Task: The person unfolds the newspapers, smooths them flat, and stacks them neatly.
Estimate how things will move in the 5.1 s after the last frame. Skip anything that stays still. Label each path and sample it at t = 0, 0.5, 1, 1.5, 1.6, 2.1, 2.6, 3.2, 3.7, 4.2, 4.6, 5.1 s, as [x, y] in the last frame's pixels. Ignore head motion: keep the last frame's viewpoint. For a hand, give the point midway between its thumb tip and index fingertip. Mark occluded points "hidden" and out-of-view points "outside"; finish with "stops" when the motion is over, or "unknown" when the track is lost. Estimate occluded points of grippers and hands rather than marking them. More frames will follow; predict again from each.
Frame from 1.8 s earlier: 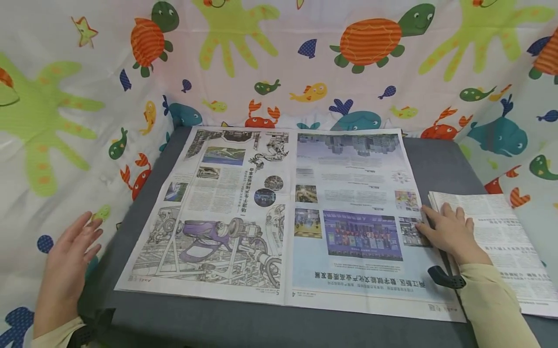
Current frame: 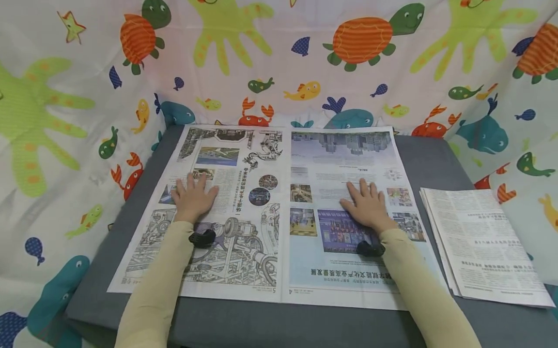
newspaper with red masthead and orange page: [485, 244] [485, 244] [485, 244] [485, 244] [478, 241] [483, 245] [488, 208] [319, 172] [281, 189] stops
left hand: [215, 179] [200, 181] stops
right hand: [346, 191] [369, 193] [378, 195] [483, 217] [508, 238] [522, 246] [508, 206] [342, 166] [305, 186] [312, 181] [285, 188] [256, 214]

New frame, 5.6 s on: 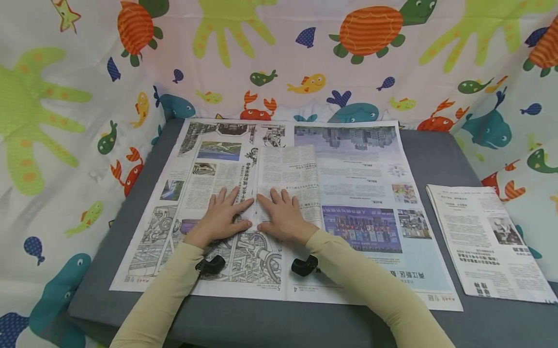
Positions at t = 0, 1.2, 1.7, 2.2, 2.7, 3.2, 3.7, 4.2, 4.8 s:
newspaper with red masthead and orange page: [289, 186] hidden [320, 188] [321, 188] [320, 188] [319, 187] [316, 181] [306, 192] [301, 189]

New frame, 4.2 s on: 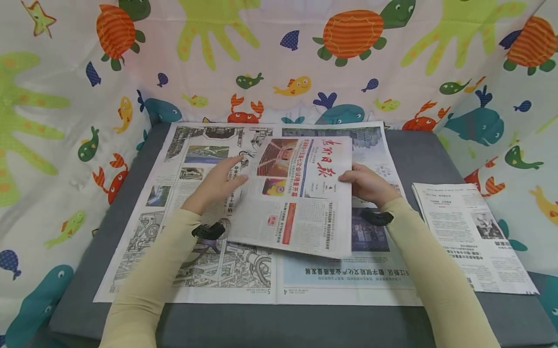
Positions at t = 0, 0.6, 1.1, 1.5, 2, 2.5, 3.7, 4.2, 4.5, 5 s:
newspaper with red masthead and orange page: [295, 193] [290, 191] [291, 191] [291, 190] [291, 189] [290, 190] [289, 192] [297, 189] [285, 180] [269, 185]
left hand: [249, 166] [301, 198] unknown
right hand: [334, 172] [331, 170] [335, 192] [338, 193] [339, 193] [339, 193] [337, 196] [343, 195] [352, 192] [367, 191]

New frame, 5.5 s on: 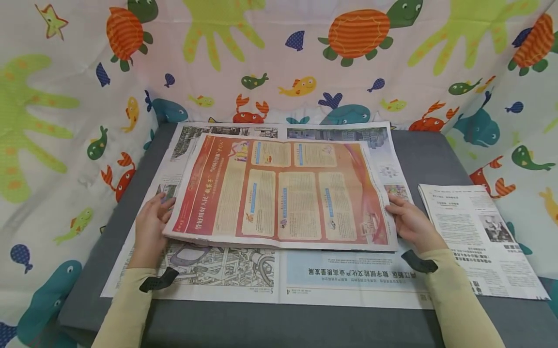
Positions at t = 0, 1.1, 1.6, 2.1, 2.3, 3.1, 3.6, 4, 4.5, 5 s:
newspaper with red masthead and orange page: [281, 190] [281, 192] [281, 192] [287, 191] [286, 192] [283, 189] [305, 196] [297, 205] stops
right hand: [383, 196] [386, 198] [383, 197] [392, 207] [367, 209] [315, 216] [348, 193] [351, 180] [349, 182] [356, 200]

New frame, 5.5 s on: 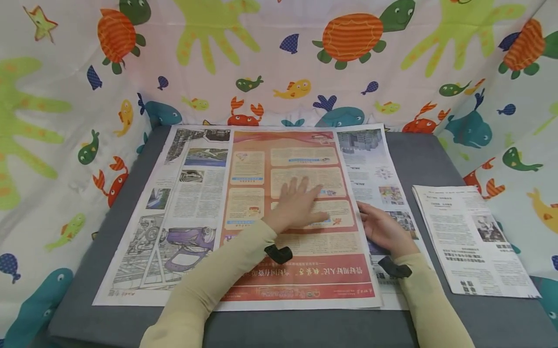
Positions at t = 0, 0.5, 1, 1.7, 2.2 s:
left hand: [327, 200] [361, 227] [358, 223] [355, 215] [352, 206]

